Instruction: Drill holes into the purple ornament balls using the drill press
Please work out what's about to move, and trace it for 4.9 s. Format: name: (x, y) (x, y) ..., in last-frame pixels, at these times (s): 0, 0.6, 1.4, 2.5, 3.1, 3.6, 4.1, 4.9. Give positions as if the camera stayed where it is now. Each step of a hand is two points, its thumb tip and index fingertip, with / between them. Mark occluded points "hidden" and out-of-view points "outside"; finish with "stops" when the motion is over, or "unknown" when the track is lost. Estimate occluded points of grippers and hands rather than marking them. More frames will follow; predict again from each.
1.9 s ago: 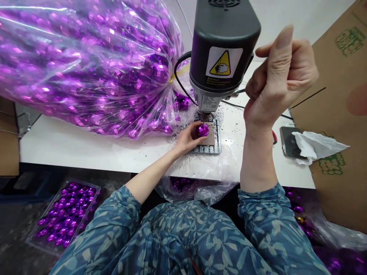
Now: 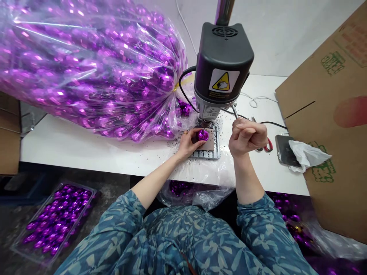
drill press feed lever: (236, 113) (240, 100) (240, 99) (239, 103) (240, 103) (238, 108) (237, 111) (237, 112)
purple ornament ball: (203, 135) (194, 188) hidden hidden hidden hidden hidden hidden
purple ornament ball: hidden hidden hidden (196, 133) (203, 135) stops
left hand: (206, 141)/(202, 130) (197, 198)/(199, 192) (189, 110)/(193, 109) (198, 134)/(191, 128) (205, 141)/(202, 130) stops
right hand: (250, 128)/(237, 124) (281, 48)/(254, 73) (284, 49)/(253, 75) (281, 58)/(254, 77) (279, 60)/(252, 78) (269, 89)/(249, 101) (259, 115)/(242, 114) (259, 116)/(241, 115)

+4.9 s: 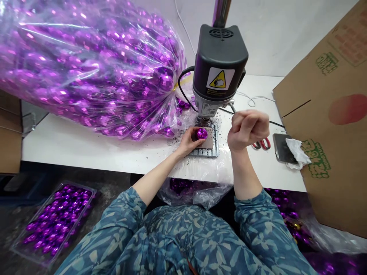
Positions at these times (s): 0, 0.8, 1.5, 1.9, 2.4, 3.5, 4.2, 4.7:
drill press feed lever: (234, 109) (236, 97) (236, 97) (236, 98) (235, 98) (235, 99) (233, 106) (232, 109)
purple ornament ball: hidden hidden hidden (180, 112) (193, 133) (202, 134) stops
left hand: (206, 140)/(201, 130) (193, 176)/(193, 171) (188, 128)/(188, 126) (187, 118)/(181, 106) (195, 133)/(188, 129) (203, 140)/(201, 128) stops
right hand: (254, 112)/(237, 112) (283, 26)/(250, 66) (282, 41)/(249, 65) (274, 44)/(250, 67) (276, 48)/(250, 69) (289, 46)/(252, 71) (262, 97)/(243, 105) (251, 120)/(239, 120)

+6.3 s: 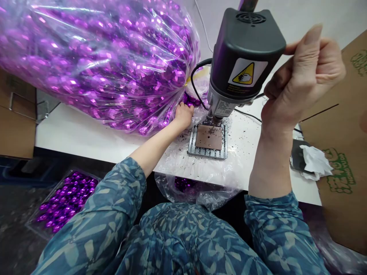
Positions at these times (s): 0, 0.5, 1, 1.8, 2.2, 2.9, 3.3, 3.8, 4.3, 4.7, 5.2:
drill press feed lever: (260, 95) (258, 95) (259, 96) (259, 97) (260, 98) (258, 99) (254, 105) (253, 108) (252, 109) (258, 101) (261, 94)
purple ornament ball: hidden (190, 130) (195, 134) (204, 129) (209, 130) (211, 133) (211, 134) (211, 134) (211, 134) (210, 134) (196, 188)
left hand: (195, 117)/(196, 110) (187, 125)/(192, 125) (189, 123)/(196, 124) (205, 130)/(200, 124) (211, 135)/(206, 125) (215, 141)/(210, 129) (214, 141)/(209, 129) (214, 140)/(209, 129) (214, 141)/(210, 129) (215, 140)/(209, 129) (196, 205)/(202, 202)
right hand: (327, 23)/(284, 58) (323, 28)/(283, 57) (336, 29)/(282, 59) (322, 31)/(281, 60) (323, 31)/(282, 62) (325, 40)/(278, 68) (304, 85)/(274, 94) (291, 109)/(266, 113) (275, 127)/(258, 120) (332, 42)/(276, 75) outside/(283, 55)

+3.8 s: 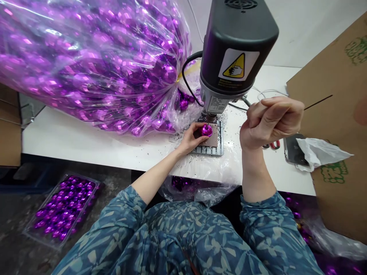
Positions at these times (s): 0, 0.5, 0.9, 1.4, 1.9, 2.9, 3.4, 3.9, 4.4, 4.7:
drill press feed lever: (247, 102) (246, 104) (252, 95) (255, 87) (255, 87) (254, 89) (254, 90) (255, 91) (248, 99) (248, 103)
purple ornament ball: (206, 131) (207, 131) (206, 131) (194, 186) hidden hidden hidden hidden hidden hidden
purple ornament ball: hidden hidden hidden hidden hidden (198, 131) (202, 131) (207, 131) stops
left hand: (210, 137)/(205, 126) (210, 137)/(205, 126) (211, 137)/(205, 126) (194, 203)/(201, 199) (191, 105)/(194, 103) (197, 127)/(195, 125) (205, 136)/(203, 127) (210, 136)/(205, 126) stops
right hand: (286, 102)/(260, 107) (270, 122)/(253, 115) (329, 25)/(270, 66) outside/(277, 43) outside/(277, 44) outside/(277, 45) (324, 3)/(278, 46) (325, 6)/(275, 50) (303, 74)/(264, 89) (286, 98)/(256, 100)

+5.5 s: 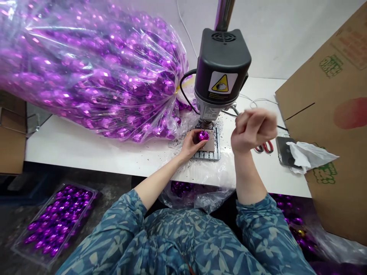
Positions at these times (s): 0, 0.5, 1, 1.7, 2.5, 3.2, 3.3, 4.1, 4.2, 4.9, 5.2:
drill press feed lever: (236, 112) (237, 101) (237, 101) (237, 103) (238, 104) (238, 105) (237, 105) (236, 107) (234, 108) (235, 111) (235, 108)
purple ornament ball: (204, 136) (195, 192) hidden hidden hidden hidden hidden hidden hidden hidden hidden
purple ornament ball: hidden hidden hidden (192, 133) (198, 136) (200, 136) (200, 135) stops
left hand: (207, 141)/(202, 131) (200, 204)/(203, 196) (192, 121)/(188, 120) (185, 123)/(192, 130) (200, 142)/(196, 131) (202, 143)/(198, 130) (204, 141)/(199, 130) (207, 142)/(200, 132) stops
right hand: (259, 111)/(242, 112) (286, 53)/(250, 76) (279, 53)/(252, 75) (281, 57)/(251, 77) (278, 61)/(251, 78) (274, 65)/(250, 80) (276, 65)/(250, 79) (276, 76)/(247, 89) (272, 84)/(247, 96) (253, 124)/(238, 121) (270, 94)/(247, 100)

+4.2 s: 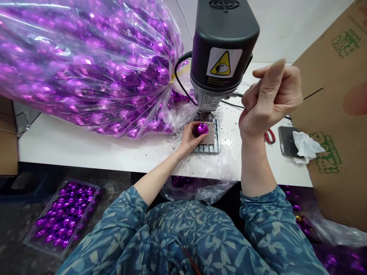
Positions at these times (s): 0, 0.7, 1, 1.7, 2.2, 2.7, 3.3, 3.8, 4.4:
drill press feed lever: (238, 95) (238, 99) (239, 95) (242, 86) (243, 86) (243, 86) (242, 85) (241, 87) (242, 88)
left hand: (207, 135)/(200, 124) (207, 135)/(200, 124) (207, 134)/(201, 124) (186, 119)/(192, 118) (186, 94)/(192, 91) unknown
right hand: (287, 60)/(253, 80) (259, 114)/(241, 111) (282, 74)/(252, 85) (303, 13)/(257, 52) (297, 17)/(255, 55) (297, 19)/(255, 56) (294, 17)/(258, 57) (298, 19)/(257, 59) (297, 24)/(256, 60)

